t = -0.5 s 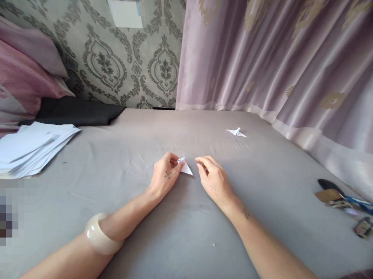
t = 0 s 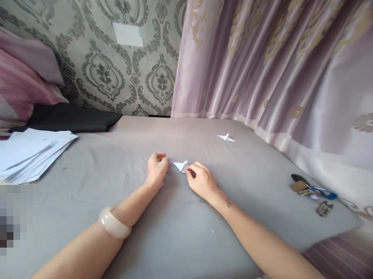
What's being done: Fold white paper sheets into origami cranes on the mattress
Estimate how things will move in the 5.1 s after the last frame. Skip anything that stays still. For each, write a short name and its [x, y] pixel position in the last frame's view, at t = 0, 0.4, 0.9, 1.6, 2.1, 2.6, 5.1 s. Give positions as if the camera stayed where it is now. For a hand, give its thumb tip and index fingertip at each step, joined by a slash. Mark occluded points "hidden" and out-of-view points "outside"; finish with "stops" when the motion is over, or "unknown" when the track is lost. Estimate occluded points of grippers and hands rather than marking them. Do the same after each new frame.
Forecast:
white origami crane: [182, 166] [178, 162] [212, 136] stops
left hand: [167, 160]/[166, 156] [167, 159]/[167, 155] [171, 158]/[170, 156] [175, 158]/[173, 156] [174, 159]/[173, 157] [169, 165]/[169, 163] [37, 141]/[31, 139]
right hand: [188, 170]/[187, 174] [180, 165]/[181, 165] [210, 140]/[214, 138] [211, 139]/[215, 138] [210, 148]/[213, 145] [209, 165]/[204, 162] unknown

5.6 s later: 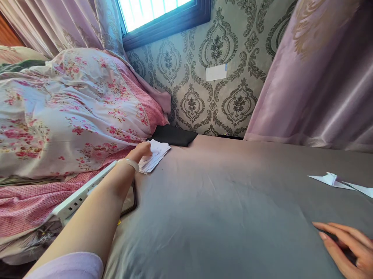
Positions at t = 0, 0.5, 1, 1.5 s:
small white paper sheet: hidden hidden [269, 221] [286, 251]

